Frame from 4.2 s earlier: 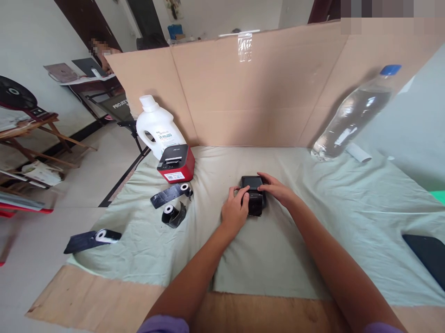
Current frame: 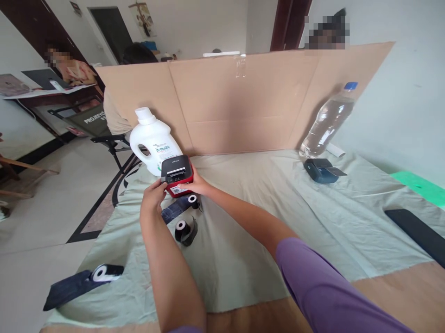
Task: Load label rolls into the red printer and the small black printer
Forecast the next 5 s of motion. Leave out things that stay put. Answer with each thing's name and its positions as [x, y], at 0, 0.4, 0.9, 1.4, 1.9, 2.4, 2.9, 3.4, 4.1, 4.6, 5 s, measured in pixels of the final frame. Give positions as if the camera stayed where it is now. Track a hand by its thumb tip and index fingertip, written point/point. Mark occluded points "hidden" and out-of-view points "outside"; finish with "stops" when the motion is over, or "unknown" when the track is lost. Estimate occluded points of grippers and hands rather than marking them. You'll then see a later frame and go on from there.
red printer with black lid: [177, 175] [207, 156] [287, 177] [283, 181] stops
left hand: [168, 183]/[165, 178] [196, 162]/[193, 155] [268, 190]/[256, 176] [261, 195]/[254, 188] [264, 196]/[260, 190] [270, 197]/[253, 181] [255, 192]/[259, 191] [257, 188]/[256, 196] [255, 189]/[258, 195] [257, 194]/[259, 192] [257, 187]/[257, 196]

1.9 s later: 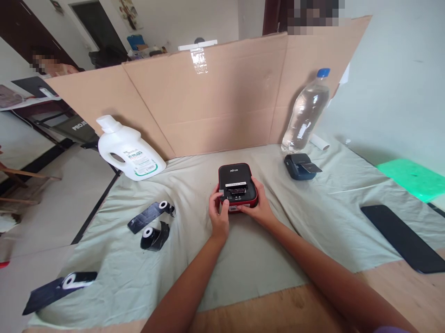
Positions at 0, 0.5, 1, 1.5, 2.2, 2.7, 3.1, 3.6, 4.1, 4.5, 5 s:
left hand: [226, 200]/[223, 194] [232, 201]/[217, 184] [216, 196]/[224, 194] [219, 192]/[222, 199] [218, 193]/[224, 198] [218, 199]/[224, 196] [218, 192]/[221, 200] [222, 194]/[215, 187] [221, 194]/[215, 188] [219, 192]/[217, 186] [219, 191]/[219, 183]

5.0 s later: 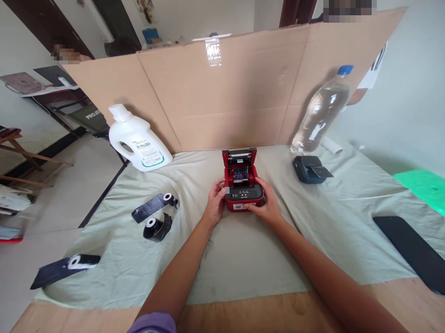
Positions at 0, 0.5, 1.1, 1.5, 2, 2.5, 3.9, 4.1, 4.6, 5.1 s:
thin black label roll: [241, 174] [241, 174] [239, 180] [238, 178] [160, 166] [160, 183] [151, 190] stops
black label roll with long tail: [168, 199] [168, 199] [168, 199] [168, 199] [168, 199] [168, 199] [185, 171] [189, 159] [199, 173] [195, 172]
left hand: [225, 188]/[225, 180] [225, 187]/[225, 180] [225, 187]/[225, 181] [225, 187]/[226, 180] [225, 187]/[225, 181] [223, 184]/[226, 181] [217, 187]/[215, 190] [208, 191]/[209, 194] [182, 174]/[188, 163] [187, 190]/[181, 156]
right hand: [244, 204]/[255, 178] [257, 173]/[251, 172] [244, 180]/[235, 180] [242, 182]/[237, 181] [167, 169]/[170, 161] [163, 180]/[165, 174] [187, 174]/[193, 171] [191, 164]/[198, 163] [201, 160]/[202, 163] [195, 163]/[205, 169]

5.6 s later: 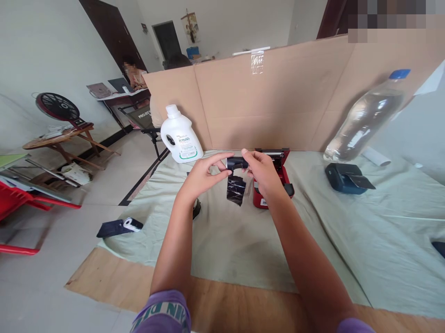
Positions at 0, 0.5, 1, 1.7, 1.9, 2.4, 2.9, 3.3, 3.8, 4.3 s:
left hand: [230, 172]/[234, 154] [230, 160]/[229, 156] [235, 166]/[234, 153] [238, 169]/[235, 155] [239, 169]/[235, 155] [238, 165]/[236, 158] [234, 158]/[234, 161] [237, 161]/[237, 165] [235, 158]/[227, 170] [229, 157]/[228, 163]
right hand: [241, 148]/[247, 163] [236, 160]/[235, 159] [241, 162]/[240, 155] [238, 168]/[241, 154] [239, 168]/[240, 153] [240, 170]/[239, 147] [237, 173]/[239, 146] [236, 171]/[237, 146] [235, 172]/[237, 145] [234, 171]/[230, 157]

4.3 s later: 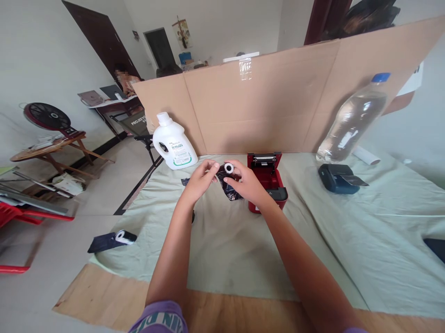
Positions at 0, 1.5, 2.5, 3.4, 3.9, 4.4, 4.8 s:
black label roll with long tail: [227, 170] [175, 172] [172, 195] stops
thick black label roll: [193, 216] [193, 216] [193, 216] [216, 213] [261, 191] [263, 184] [266, 184]
left hand: [220, 165]/[220, 170] [183, 176]/[181, 173] [178, 195]/[162, 188] [216, 203]/[209, 187] [257, 217]/[239, 190] [261, 212]/[270, 198] [262, 213]/[276, 205]
right hand: [226, 178]/[222, 164] [221, 182]/[218, 168] [207, 210]/[202, 201] [210, 195]/[211, 196] [263, 181]/[254, 178] [267, 180]/[259, 177] [281, 156]/[280, 152]

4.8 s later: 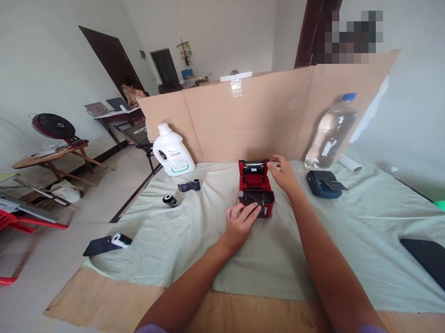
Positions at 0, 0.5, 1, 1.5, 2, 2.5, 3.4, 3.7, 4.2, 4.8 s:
red printer with black lid: [256, 191] [256, 193] [256, 192] [256, 194] [255, 194] [255, 194] [256, 194] [256, 196] [199, 176] [182, 178]
thin black label roll: [191, 186] [191, 186] [191, 186] [191, 186] [191, 186] [193, 186] [172, 205] [164, 219] stops
left hand: [251, 215]/[263, 207] [254, 217]/[264, 210] [246, 209]/[243, 187] [246, 209]/[245, 188] [215, 192]/[213, 180] [194, 188]/[193, 182] [180, 205]/[179, 201] [237, 191]/[241, 189] [191, 171]/[195, 172] [173, 174]/[173, 170]
right hand: [268, 163]/[268, 160] [266, 185]/[266, 171] [268, 188]/[265, 174] [270, 187]/[269, 177] [269, 189]/[271, 179] [269, 188]/[269, 178] [273, 191]/[269, 183] [263, 212]/[265, 194] [204, 189]/[207, 171] [188, 185]/[188, 173]

